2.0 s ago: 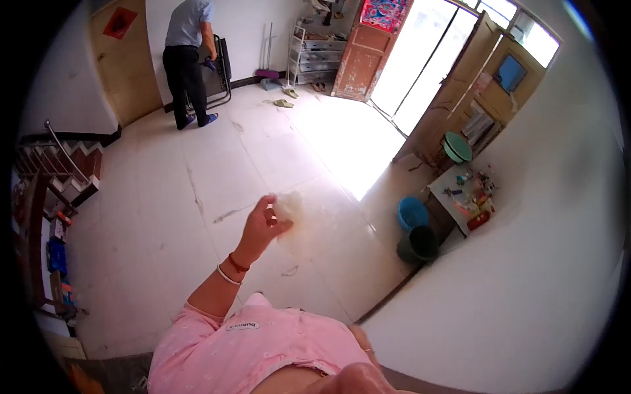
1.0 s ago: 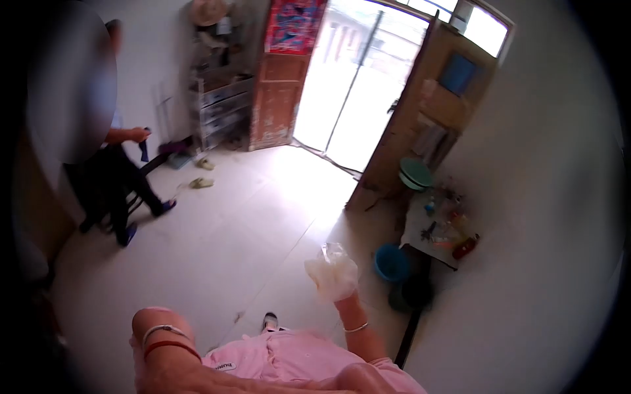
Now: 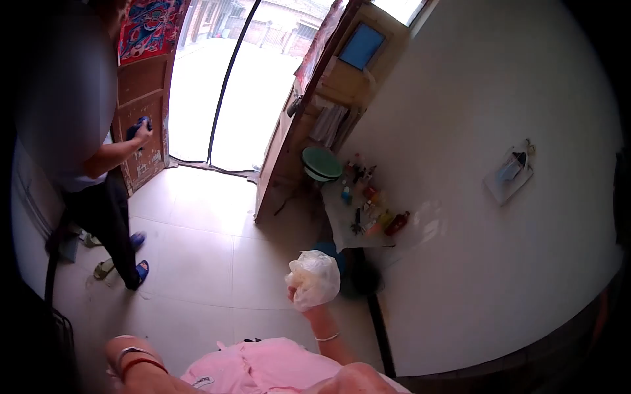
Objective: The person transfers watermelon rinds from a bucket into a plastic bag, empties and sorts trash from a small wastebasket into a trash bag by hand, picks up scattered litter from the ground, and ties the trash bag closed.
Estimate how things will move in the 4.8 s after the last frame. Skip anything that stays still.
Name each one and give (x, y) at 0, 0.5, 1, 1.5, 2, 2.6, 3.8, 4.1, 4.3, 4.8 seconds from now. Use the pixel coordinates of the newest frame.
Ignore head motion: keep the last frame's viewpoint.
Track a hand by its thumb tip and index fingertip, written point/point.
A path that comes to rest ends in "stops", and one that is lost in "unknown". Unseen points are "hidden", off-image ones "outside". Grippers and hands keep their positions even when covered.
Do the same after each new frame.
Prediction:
clear plastic bag: (314, 279) (317, 259) (316, 226) (265, 173) (239, 125) (243, 82) (236, 71) (257, 69) (255, 74) (248, 66)
mesh door curtain panel: (202, 84) (202, 84) (202, 84) (202, 84) (202, 84) (202, 84) (208, 48) (205, 59) (207, 68) hidden
mesh door curtain panel: (258, 94) (258, 94) (258, 94) (258, 94) (258, 94) (258, 94) (283, 52) (284, 70) (285, 71) (275, 82)
left hand: outside (279, 291)/(318, 350) (326, 167)/(361, 200) (229, 95)/(258, 113) (209, 59)/(234, 66) (231, 46)/(237, 46) (233, 47)/(236, 43) (221, 34)/(222, 33) (215, 30)/(215, 29) (234, 33)/(237, 33)
right hand: (321, 278)/(305, 269) (324, 257)/(310, 250) (320, 227)/(307, 222) (268, 172)/(258, 171) (240, 123)/(235, 123) (237, 83)/(236, 80) (240, 68)/(239, 68) (259, 68)/(258, 67) (258, 73)/(256, 74) (248, 65)/(249, 66)

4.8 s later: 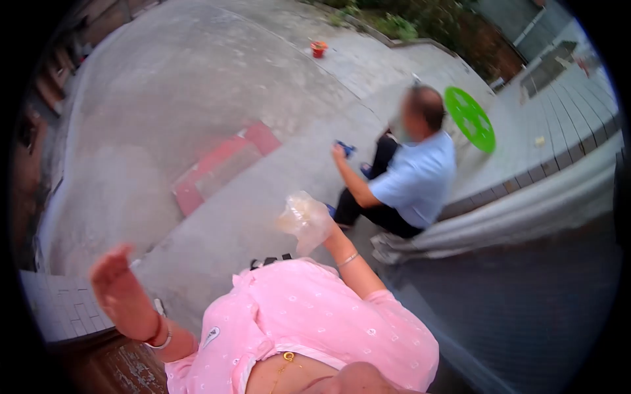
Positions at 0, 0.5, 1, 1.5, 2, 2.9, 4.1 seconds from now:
clear plastic bag: (306, 222) (222, 174) (215, 98) (209, 86) (220, 74) (255, 73) (240, 31)
left hand: (114, 315)/(110, 263) (67, 182)/(95, 126) (141, 47)/(178, 33) (137, 30)/(167, 19) (136, 31)/(158, 28) (210, 47)/(215, 36) (231, 32)/(233, 31)
right hand: (304, 222)/(298, 210) (221, 166)/(218, 163) (216, 92)/(215, 92) (210, 82)/(207, 85) (221, 70)/(218, 73) (257, 70)/(260, 71) (246, 29)/(245, 29)

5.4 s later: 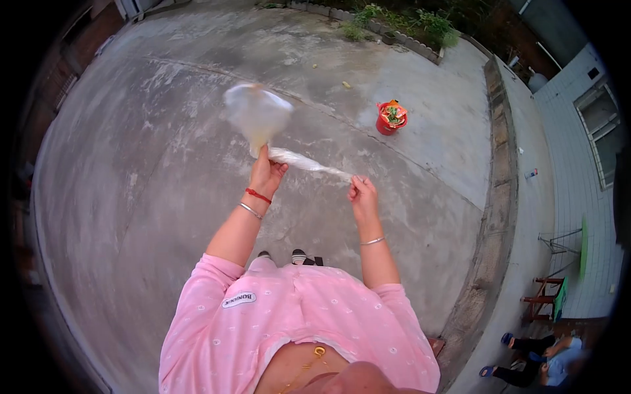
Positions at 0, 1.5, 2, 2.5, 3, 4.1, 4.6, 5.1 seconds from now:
clear plastic bag: (273, 143) (321, 177) (323, 179) (320, 158) (339, 96) (295, 140) (369, 108) (403, 85)
left hand: (270, 147)/(276, 147) (275, 159)/(275, 157) (309, 127)/(310, 131) (285, 121)/(285, 116) (282, 61)/(287, 70) (264, 115)/(269, 92) (349, 84)/(354, 65) (383, 69)/(386, 52)
right hand: (357, 177)/(357, 178) (358, 191)/(359, 185) (363, 195)/(358, 188) (360, 213)/(370, 203) (399, 127)/(414, 118) (341, 175)/(355, 172) (403, 137)/(398, 137) (426, 116)/(422, 119)

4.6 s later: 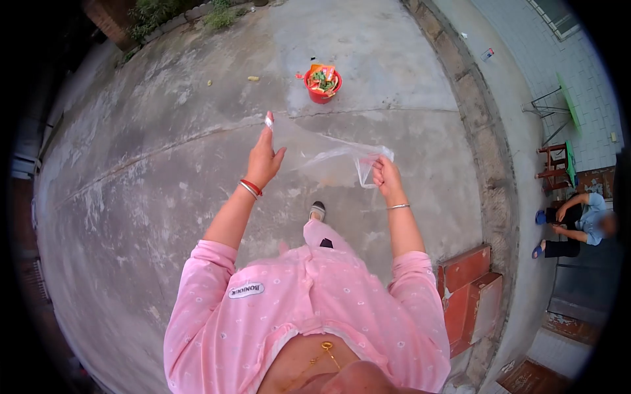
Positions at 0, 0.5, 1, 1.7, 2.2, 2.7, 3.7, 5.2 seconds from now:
clear plastic bag: (325, 158) (337, 82) (311, 58) (322, 66) (333, 16) (330, 61) (322, 62) (324, 70)
left hand: (283, 151)/(269, 119) (298, 73)/(287, 48) (268, 54)/(261, 48) (300, 68)/(293, 65) (311, 16)/(308, 6) (302, 70)/(306, 66) (307, 74)/(309, 72) (306, 84)/(308, 79)
right hand: (381, 156)/(374, 159) (385, 100)/(383, 108) (325, 71)/(331, 81) (350, 40)/(346, 50) (360, 21)/(361, 25) (341, 77)/(342, 79) (338, 70)/(338, 67) (339, 90)/(339, 83)

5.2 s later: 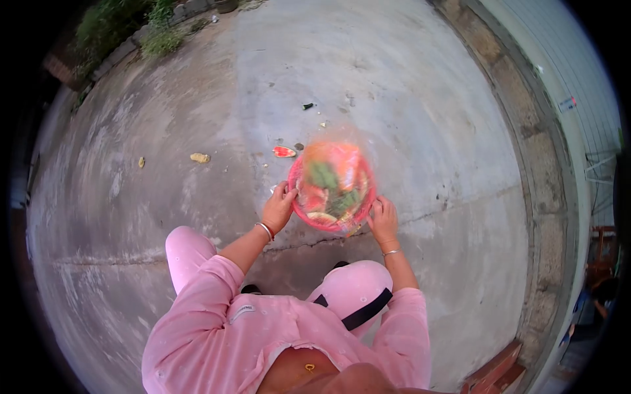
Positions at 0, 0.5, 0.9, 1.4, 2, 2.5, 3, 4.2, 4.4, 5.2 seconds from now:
clear plastic bag: (335, 158) (341, 133) (337, 113) (338, 108) (332, 108) (327, 133) (318, 212) stops
red plastic bucket: (331, 194) (336, 173) (335, 142) (336, 142) (335, 144) (327, 180) (336, 162) (341, 161) (341, 159) (347, 153)
pile of watermelon rinds and wrappers: (331, 184) (339, 150) (341, 126) (343, 101) (335, 102) (327, 150) (315, 212) stops
left hand: (292, 203)/(295, 191) (300, 158)/(304, 147) (315, 122)/(305, 107) (313, 141)/(304, 135) (311, 135)/(307, 138) (302, 141)/(310, 170) (307, 124)/(306, 144) (321, 139)/(312, 121) (333, 148)/(322, 118) (312, 111)/(320, 115)
right hand: (369, 215)/(374, 202) (380, 169)/(382, 158) (371, 124)/(371, 121) (369, 152)/(372, 144) (366, 132)/(354, 133) (371, 168)/(345, 183) (382, 142)/(366, 155) (386, 149)/(372, 154) (385, 148)/(368, 158) (408, 144)/(384, 152)

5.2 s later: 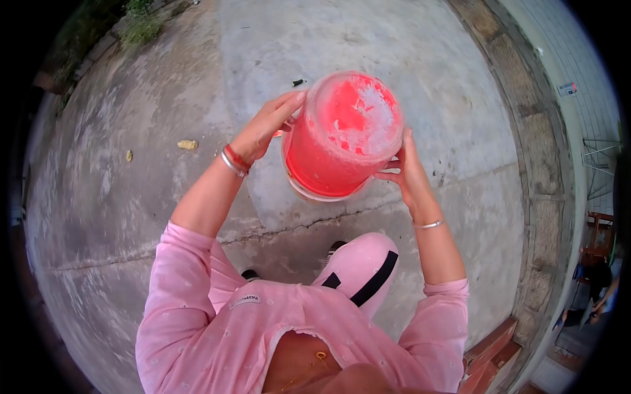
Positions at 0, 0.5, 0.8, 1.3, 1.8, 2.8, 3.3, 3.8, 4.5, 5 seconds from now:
clear plastic bag: (313, 194) (313, 194) (313, 194) (313, 194) (313, 194) (313, 194) (313, 194) (313, 194) (322, 172) (286, 179)
red plastic bucket: (342, 135) (272, 165) (238, 180) (254, 136) (279, 142) (479, 126) (471, 237) (433, 239) (384, 257) (384, 257)
pile of watermelon rinds and wrappers: (310, 195) (310, 195) (310, 195) (310, 195) (310, 195) (310, 195) (310, 195) (310, 195) (317, 158) (282, 167)
left hand: (303, 94)/(312, 97) (240, 118)/(255, 108) (197, 115)/(230, 107) (187, 100)/(232, 98) (220, 98)/(246, 101) (370, 100)/(413, 110) (425, 178)/(431, 188) (283, 180)/(290, 171) (277, 123)/(276, 123) (203, 133)/(205, 137)
right hand: (409, 128)/(383, 134) (361, 106)/(354, 105) (363, 102)/(352, 101) (356, 76)/(343, 95) (362, 74)/(350, 98) (510, 112)/(525, 40) (501, 230)/(504, 225) (428, 269)/(437, 265) (381, 145)/(387, 154) (301, 150)/(298, 152)

